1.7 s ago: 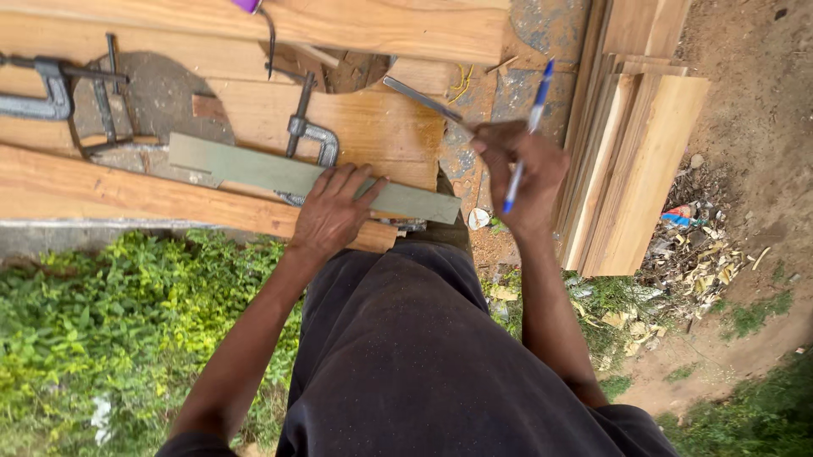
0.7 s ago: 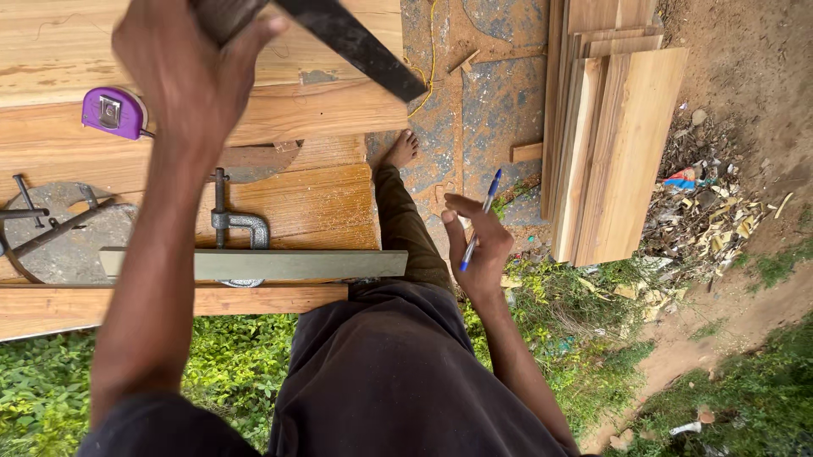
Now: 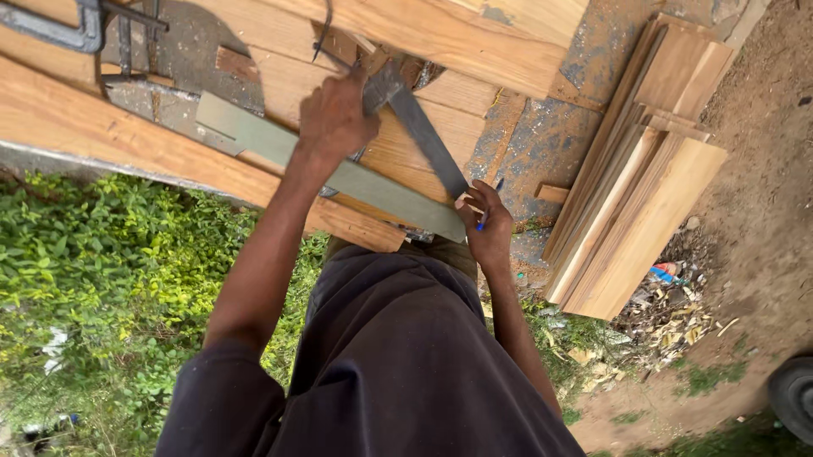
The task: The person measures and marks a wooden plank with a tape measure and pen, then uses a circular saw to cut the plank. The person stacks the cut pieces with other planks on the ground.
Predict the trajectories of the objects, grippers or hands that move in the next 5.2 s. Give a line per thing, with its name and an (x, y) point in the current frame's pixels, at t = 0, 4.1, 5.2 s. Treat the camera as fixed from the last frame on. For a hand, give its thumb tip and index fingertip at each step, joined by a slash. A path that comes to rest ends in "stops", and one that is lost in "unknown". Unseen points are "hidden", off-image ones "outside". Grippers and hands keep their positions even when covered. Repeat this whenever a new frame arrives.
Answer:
blue and white pen: (489, 206) (519, 123) (518, 122)
metal try square: (409, 112) (347, 83) (347, 83)
grey-green straightedge strip: (340, 175) (452, 81) (468, 84)
left hand: (365, 120)/(357, 88) (477, 31)/(453, 3) (510, 9)/(494, 14)
right hand: (459, 208)/(475, 185) (510, 103)/(497, 100) (509, 102)/(497, 99)

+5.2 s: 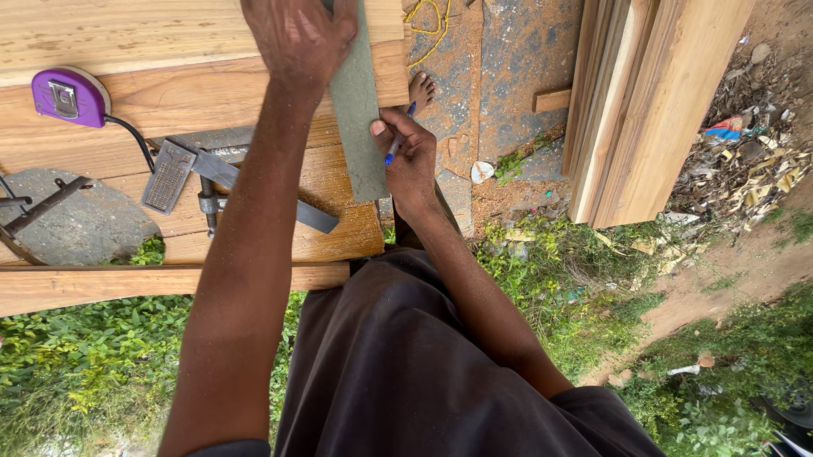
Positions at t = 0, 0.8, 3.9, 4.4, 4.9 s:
grey-green straightedge strip: (354, 79) (354, 90) (318, 79) (261, 18) outside
left hand: outside/(322, 7) outside outside unknown
right hand: (373, 124)/(366, 116) (369, 126)/(361, 124) (762, 28)/(755, 9) outside outside

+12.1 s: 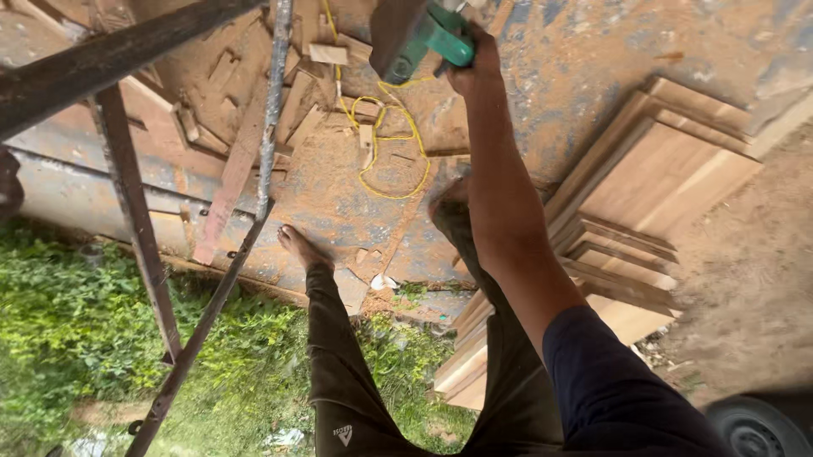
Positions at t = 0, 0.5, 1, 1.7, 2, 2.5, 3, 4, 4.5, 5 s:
green circular saw: (419, 36) (369, 143) stops
wide two-tone wooden plank with a knot: hidden outside outside outside outside outside outside (557, 330) (490, 266) (438, 228)
right hand: (473, 16)/(463, 16) (451, 186)/(441, 173) outside/(240, 425) (87, 426)/(50, 416) outside outside (100, 350)/(175, 247) (472, 407)/(456, 390) (451, 333)/(441, 327) (410, 295)/(409, 294)

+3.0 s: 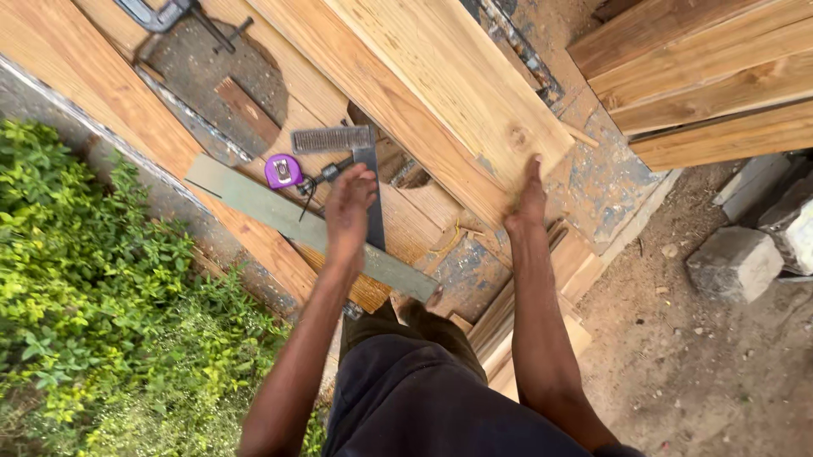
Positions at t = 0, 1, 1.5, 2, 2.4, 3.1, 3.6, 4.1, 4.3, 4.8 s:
wide two-tone wooden plank with a knot: (413, 70) (543, 348) (448, 362) (409, 323) (415, 345) (479, 414) (465, 423) stops
left hand: (364, 173)/(367, 167) (520, 358)/(492, 342) (438, 362)/(419, 351) unknown
right hand: (534, 153)/(519, 153) outside (407, 445)/(393, 443) (364, 405)/(359, 407) (357, 425)/(353, 429) (504, 394)/(501, 392) (497, 402)/(493, 407) (503, 403)/(501, 403) (499, 404)/(499, 400) (488, 383)/(489, 385)

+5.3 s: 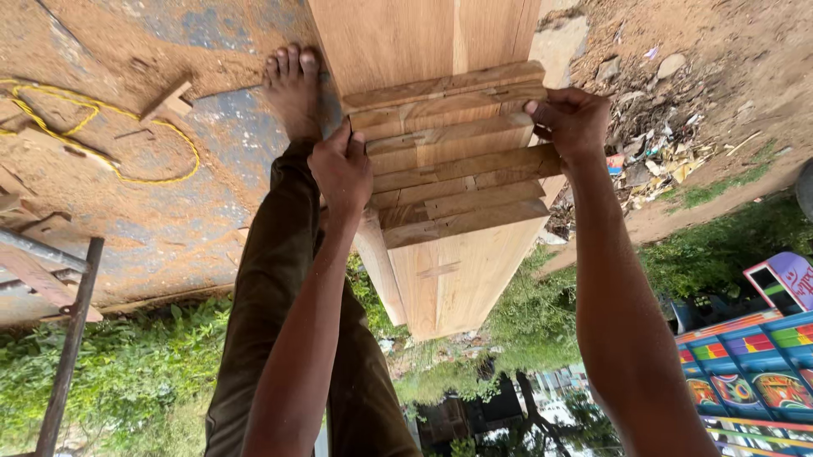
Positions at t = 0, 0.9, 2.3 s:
left hand: (357, 129)/(352, 114) (372, 128)/(361, 108) (295, 357)/(295, 336)
right hand: (532, 102)/(539, 100) (528, 100)/(538, 105) (463, 333)/(464, 311)

